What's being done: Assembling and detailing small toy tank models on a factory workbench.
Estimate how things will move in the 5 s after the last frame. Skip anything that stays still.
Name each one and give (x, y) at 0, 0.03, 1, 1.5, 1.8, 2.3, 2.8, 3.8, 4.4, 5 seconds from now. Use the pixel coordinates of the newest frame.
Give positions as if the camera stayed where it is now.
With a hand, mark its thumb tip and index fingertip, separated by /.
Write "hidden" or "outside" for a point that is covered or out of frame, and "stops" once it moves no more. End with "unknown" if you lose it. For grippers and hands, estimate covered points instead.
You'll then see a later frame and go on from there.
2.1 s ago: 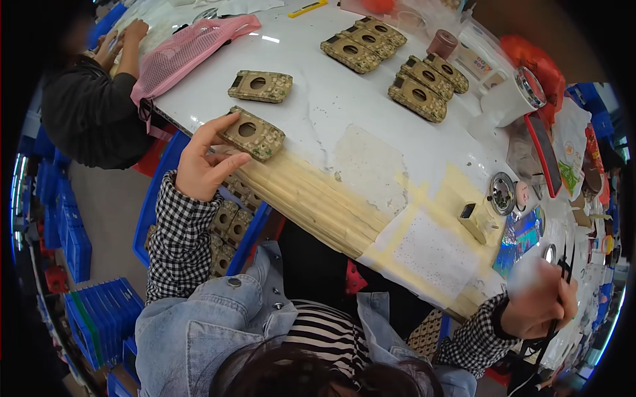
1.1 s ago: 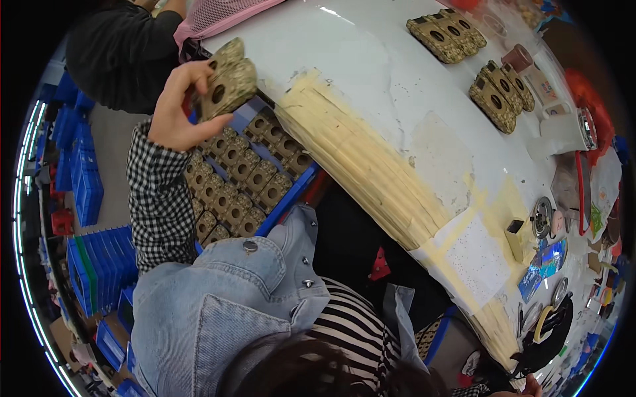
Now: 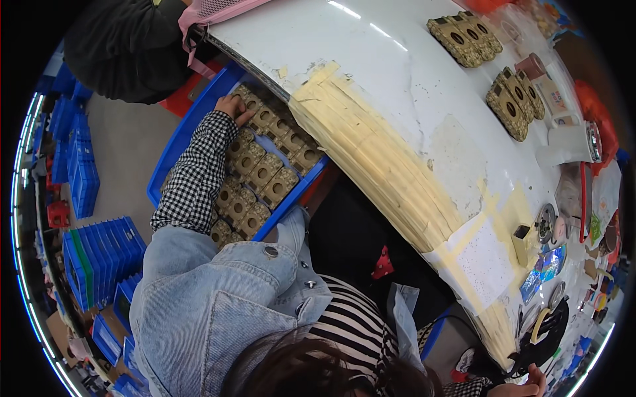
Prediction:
camouflage toy tank hull: (508, 111) (508, 111) (508, 111) (507, 112) (495, 111) (512, 183) (515, 266) (528, 204) (528, 227) (528, 231)
black tweezers: hidden hidden (517, 380) (503, 346) (500, 349) (516, 354) (526, 320) (538, 274) (559, 304) (553, 291)
thin glue applicator needle: hidden hidden hidden hidden hidden (552, 266) (552, 266) (533, 251) (554, 270) (548, 262)
left hand: (251, 113)/(239, 109) (250, 113)/(239, 107) (238, 111)/(227, 92) (488, 112)/(505, 100) (481, 120)/(498, 99) (486, 188)/(525, 158) (508, 299)/(529, 218) (543, 184)/(540, 186) (548, 209)/(540, 201) (550, 214)/(539, 206)
right hand: (542, 390)/(542, 376) (541, 391)/(541, 376) (530, 374)/(535, 363) (518, 337)/(518, 329) (517, 340)/(515, 332) (522, 345)/(524, 329) (486, 298)/(523, 305) (534, 256)/(546, 255) (555, 281)/(562, 279) (550, 266)/(555, 266)

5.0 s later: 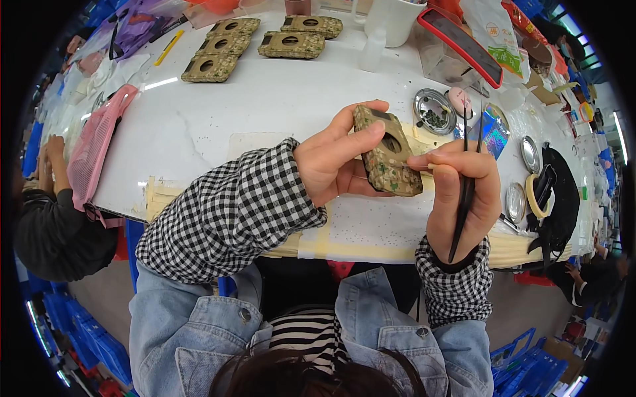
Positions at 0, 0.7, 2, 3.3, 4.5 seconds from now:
camouflage toy tank hull: (388, 151) (388, 151) (385, 115) stops
black tweezers: (467, 187) (468, 185) (418, 237) (411, 207) (433, 204)
thin glue applicator needle: (421, 166) (423, 164) (438, 154) stops
left hand: (379, 116)/(388, 112) (378, 117)/(388, 113) (357, 99)/(366, 93) (357, 97)/(367, 98) (353, 94)/(367, 92)
right hand: (433, 164)/(441, 159) (440, 163)/(442, 155) (396, 247)/(403, 213) (382, 212)/(382, 214) (416, 202)/(410, 204)

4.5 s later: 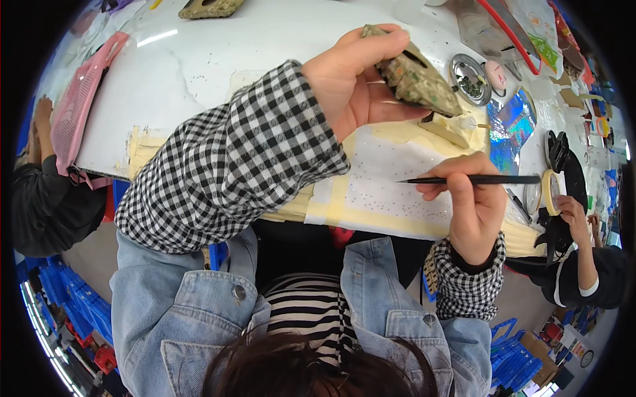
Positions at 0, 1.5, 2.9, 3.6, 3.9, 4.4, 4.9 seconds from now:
camouflage toy tank hull: (414, 71) (414, 84) stops
black tweezers: (471, 180) (519, 156) stops
left hand: (398, 34)/(408, 39) (415, 52)/(401, 45) (404, 44)/(403, 44) stops
right hand: (453, 175)/(443, 175) (487, 128)/(481, 117) (496, 134)/(483, 120) (495, 136)/(486, 120) (486, 135)/(482, 119) (495, 136)/(485, 120) (495, 137)/(485, 121)

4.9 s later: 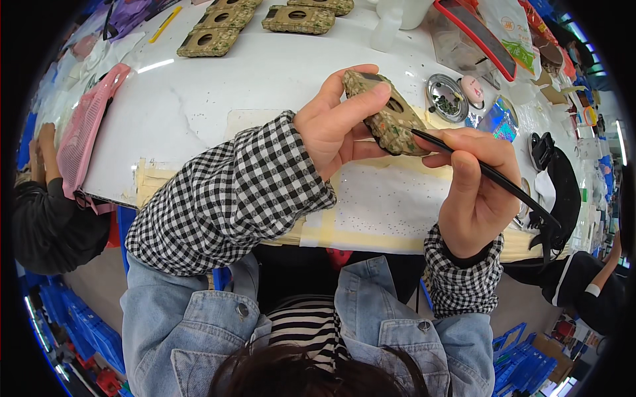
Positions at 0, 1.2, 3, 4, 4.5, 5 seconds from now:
black tweezers: (482, 168) (486, 154) hidden hidden hidden (486, 156)
left hand: (376, 78)/(378, 76) (393, 85)/(385, 77) (392, 85)/(385, 77) unknown
right hand: (461, 153)/(452, 139) (483, 144)/(455, 133) unknown

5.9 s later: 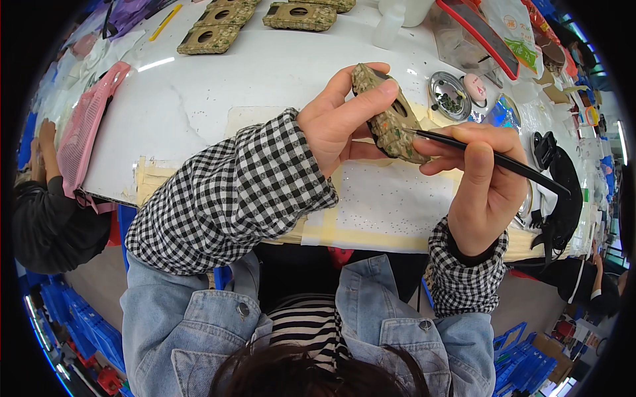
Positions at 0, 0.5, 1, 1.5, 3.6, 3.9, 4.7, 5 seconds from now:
camouflage toy tank hull: (391, 113) (391, 113) (391, 113) (391, 114) (390, 114) (394, 114) (397, 140) (394, 127)
black tweezers: hidden hidden (489, 155) hidden hidden (507, 159) (528, 216) (495, 181)
left hand: (396, 83)/(389, 77) (396, 83)/(389, 77) (395, 82)/(388, 77) (396, 83)/(388, 77) (395, 83)/(388, 77) (391, 77)/(391, 80) (397, 91)/(417, 82) (373, 79)/(396, 82)

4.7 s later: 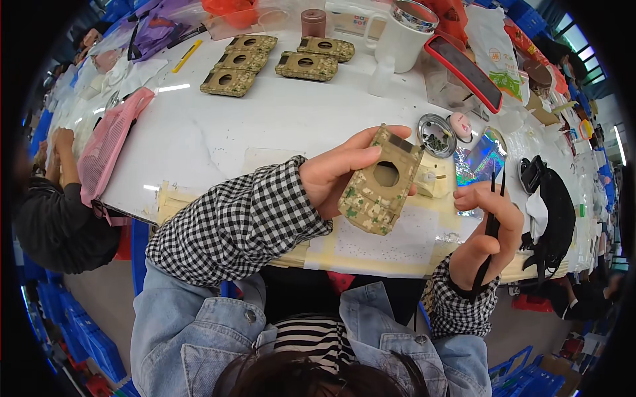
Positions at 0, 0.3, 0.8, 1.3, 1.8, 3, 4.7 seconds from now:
camouflage toy tank hull: (382, 180) (380, 168) (383, 172) (387, 176) (388, 176) (381, 165) (380, 166)
black tweezers: (491, 233) (472, 208) (486, 216) (459, 207) (456, 206) (483, 230) hidden
thin glue applicator needle: (439, 177) (439, 177) (458, 175) (418, 181) (414, 183) (436, 179) (436, 179)
left hand: (378, 140)/(400, 128) (361, 129)/(384, 128) (363, 135)/(386, 138) (368, 137)/(391, 144) (371, 137)/(392, 144) (360, 128)/(384, 136) (359, 129)/(383, 135)
right hand: (482, 237)/(473, 192) (456, 182)/(464, 170) (464, 184)/(474, 177) (425, 181)/(432, 176) (421, 181)/(429, 174) (475, 220)/(483, 183) unknown

